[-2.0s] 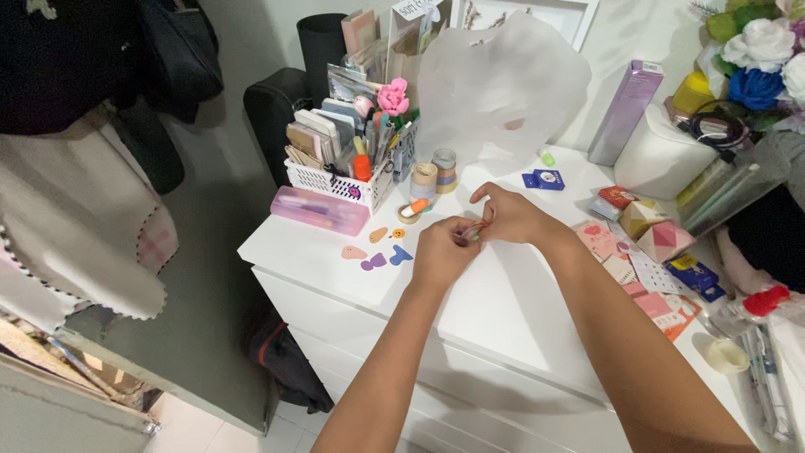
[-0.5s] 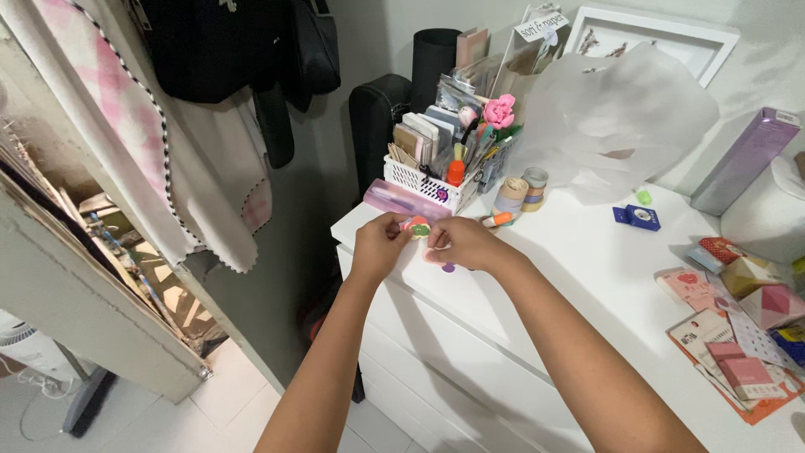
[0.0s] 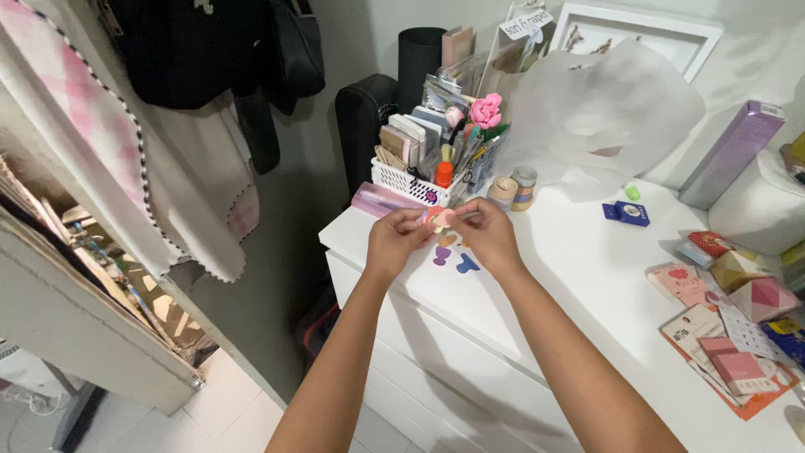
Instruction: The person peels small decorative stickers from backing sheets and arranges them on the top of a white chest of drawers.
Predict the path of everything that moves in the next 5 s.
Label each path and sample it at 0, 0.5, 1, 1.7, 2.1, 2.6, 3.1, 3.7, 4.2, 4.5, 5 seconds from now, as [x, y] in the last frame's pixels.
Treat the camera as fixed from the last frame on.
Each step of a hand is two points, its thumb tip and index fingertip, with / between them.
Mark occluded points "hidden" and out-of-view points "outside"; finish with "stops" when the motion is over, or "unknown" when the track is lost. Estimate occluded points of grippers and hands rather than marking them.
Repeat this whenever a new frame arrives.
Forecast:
stack of colorful stickers: [433, 219] [429, 220] [428, 218] [428, 221] [431, 222] [434, 224] [434, 224] [435, 227] [443, 231] [454, 233] [550, 248]
tan-orange sticker: [447, 239] [450, 242] [451, 228] [437, 223] hidden hidden hidden hidden hidden hidden hidden
purple sticker: [441, 255] [441, 255] [441, 255] [443, 256] [444, 226] [444, 227] hidden hidden hidden hidden hidden
blue sticker: [467, 263] [467, 263] [467, 263] [467, 263] [467, 263] [469, 265] [445, 233] [445, 234] [453, 238] [463, 239] hidden
yellow smiley sticker: [470, 245] [470, 245] [470, 245] [470, 245] [470, 245] [470, 245] [470, 245] [470, 245] [473, 253] [490, 271] [560, 260]
left hand: [430, 227]/[429, 216] [429, 227]/[422, 216] [430, 226]/[421, 217] [429, 227]/[423, 219] [434, 231]/[429, 219] [435, 233]/[429, 222] [434, 235]/[430, 222] [436, 237]/[432, 225] [442, 241]/[437, 227] [453, 241]/[445, 225] [550, 256]/[545, 245]
right hand: [449, 219]/[456, 218] [452, 246]/[458, 229] [457, 232]/[463, 226] [445, 269]/[455, 253] [446, 229]/[460, 229] [482, 273]/[476, 254] [450, 228]/[460, 226] [457, 230]/[464, 223] [477, 261]/[476, 247] [495, 279]/[497, 264] [565, 262]/[569, 246]

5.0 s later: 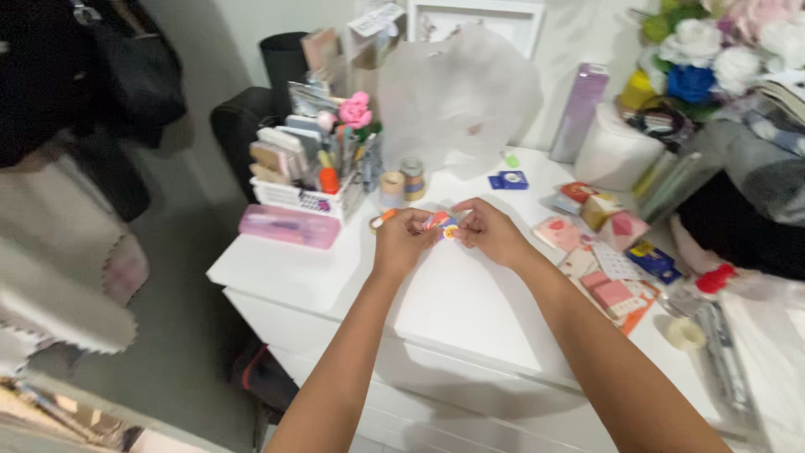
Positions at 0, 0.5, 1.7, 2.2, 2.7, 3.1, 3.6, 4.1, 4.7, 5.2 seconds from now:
stack of colorful stickers: [440, 223] [472, 220] [482, 227] [475, 225] [471, 214] [451, 188] [443, 187] [464, 199] [453, 189] [441, 185]
yellow smiley sticker: [450, 232] hidden hidden hidden [474, 219] [456, 190] [448, 188] [466, 202] [456, 191] [444, 187]
small pink sticker box: [556, 233] [556, 233] [556, 233] [556, 233] [536, 227] [470, 206] [457, 218] [480, 203] [475, 201] [467, 206]
left hand: [440, 231]/[434, 221] [469, 229]/[467, 217] [465, 237]/[467, 214] [471, 230]/[472, 220] [465, 221]/[464, 213] [447, 195]/[444, 189] [442, 193]/[440, 185] [461, 204]/[462, 193] [451, 193]/[449, 187] [439, 189]/[442, 185]
right hand: [456, 232]/[456, 216] [477, 229]/[478, 218] [481, 231]/[481, 218] [475, 232]/[483, 217] [543, 239]/[540, 218] [467, 211]/[469, 206] [467, 214]/[456, 223] [490, 207]/[474, 201] [479, 212]/[475, 186] [460, 224]/[466, 194]

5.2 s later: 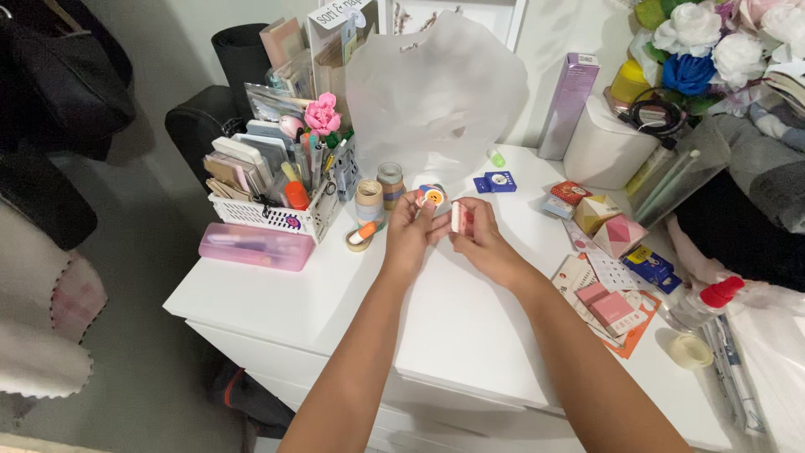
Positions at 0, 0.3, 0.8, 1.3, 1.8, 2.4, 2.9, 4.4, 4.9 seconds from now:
stack of colorful stickers: [430, 195] [427, 193] [428, 196] [428, 195] [452, 205] [448, 206] [444, 203] [475, 216] hidden
yellow smiley sticker: [434, 198] [431, 195] [432, 198] [432, 197] [456, 207] [452, 208] [448, 204] hidden hidden
small pink sticker box: [460, 219] [465, 222] [469, 222] [471, 227] [473, 222] [465, 226] [459, 225] [483, 220] [472, 215]
left hand: [429, 199]/[431, 194] [426, 198]/[429, 195] [426, 200]/[427, 196] [427, 199]/[427, 193] [450, 209]/[448, 201] [447, 210]/[445, 200] [442, 206]/[441, 196] [464, 225]/[467, 211] [462, 232]/[465, 219]
right hand: [453, 238]/[458, 203] [443, 240]/[459, 208] [445, 237]/[463, 211] [462, 224]/[466, 223] [455, 237]/[472, 214] [457, 239]/[455, 221] [453, 238]/[456, 226] [483, 219]/[489, 204] [500, 219]/[489, 198]

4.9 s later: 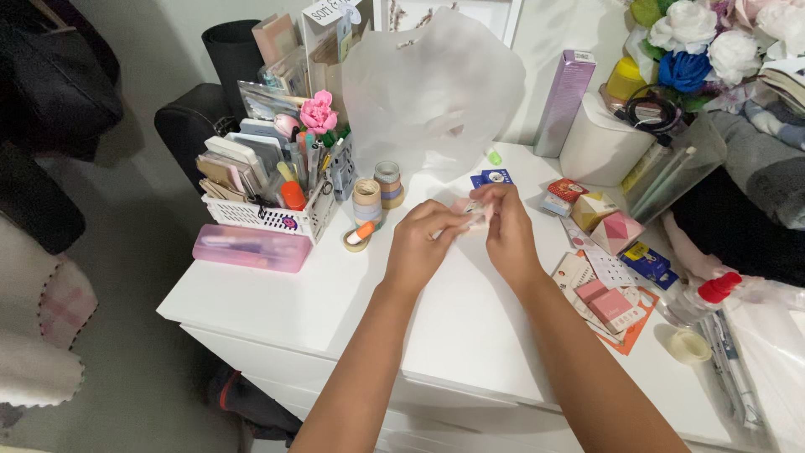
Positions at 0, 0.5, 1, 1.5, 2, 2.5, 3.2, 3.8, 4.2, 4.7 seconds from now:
small pink sticker box: [473, 214] [474, 217] [471, 216] [478, 211] [465, 202] [468, 210] [446, 207] [425, 221] stops
left hand: [462, 231]/[465, 218] [455, 230]/[460, 226] [455, 227]/[465, 216] [464, 230]/[451, 199] [454, 210]/[438, 197] [459, 214]/[456, 199] [451, 216]/[417, 180] [399, 189]/[416, 185] [388, 191]/[420, 197] [403, 190]/[430, 199]
right hand: [499, 218]/[489, 196] [482, 216]/[476, 210] [481, 216]/[481, 207] [478, 216]/[483, 201] [478, 206]/[483, 198] [486, 204]/[485, 194] [467, 212]/[475, 207] [445, 231]/[447, 217] [440, 239]/[437, 224] [444, 238]/[446, 228]

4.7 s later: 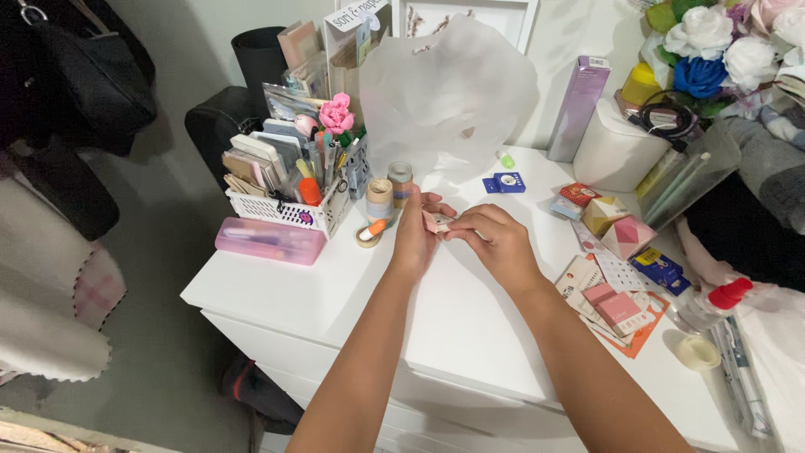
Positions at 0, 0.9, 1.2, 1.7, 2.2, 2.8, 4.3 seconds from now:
small pink sticker box: [436, 223] [450, 210] [462, 203] [465, 207] [418, 199] [400, 192] [404, 195]
small blue sticker box: [507, 182] [507, 182] [507, 182] [507, 182] [507, 182] [507, 182] [474, 211]
left hand: [412, 187]/[439, 198] [425, 195]/[440, 202] [452, 211]/[449, 200] [450, 222]/[450, 200] [369, 202]/[377, 198] [381, 206]/[390, 202] [462, 218]/[462, 211]
right hand: [450, 235]/[452, 225] [462, 222]/[463, 204] [471, 215]/[477, 199] [470, 219]/[477, 203] [421, 213]/[436, 200] [417, 212]/[425, 192] [478, 218]/[485, 207]

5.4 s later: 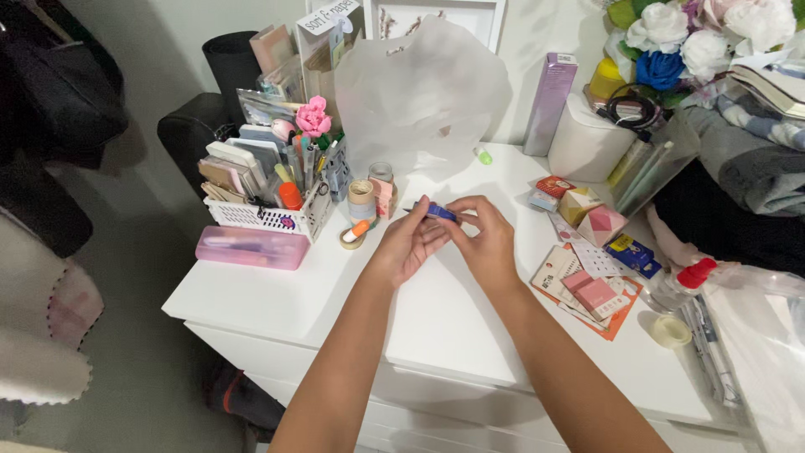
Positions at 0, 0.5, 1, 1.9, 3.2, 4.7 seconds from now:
small blue sticker box: [439, 211] [439, 216] [420, 210] [423, 211] [440, 215] [427, 213]
left hand: [421, 198]/[437, 211] [422, 199]/[435, 213] [398, 189]/[427, 200] [407, 193]/[421, 197] [430, 207]/[438, 209] [411, 199]/[425, 214]
right hand: [441, 220]/[450, 205] [445, 228]/[453, 216] [438, 237]/[427, 229] [436, 223]/[441, 213] [456, 220]/[458, 211] [439, 226]/[441, 211]

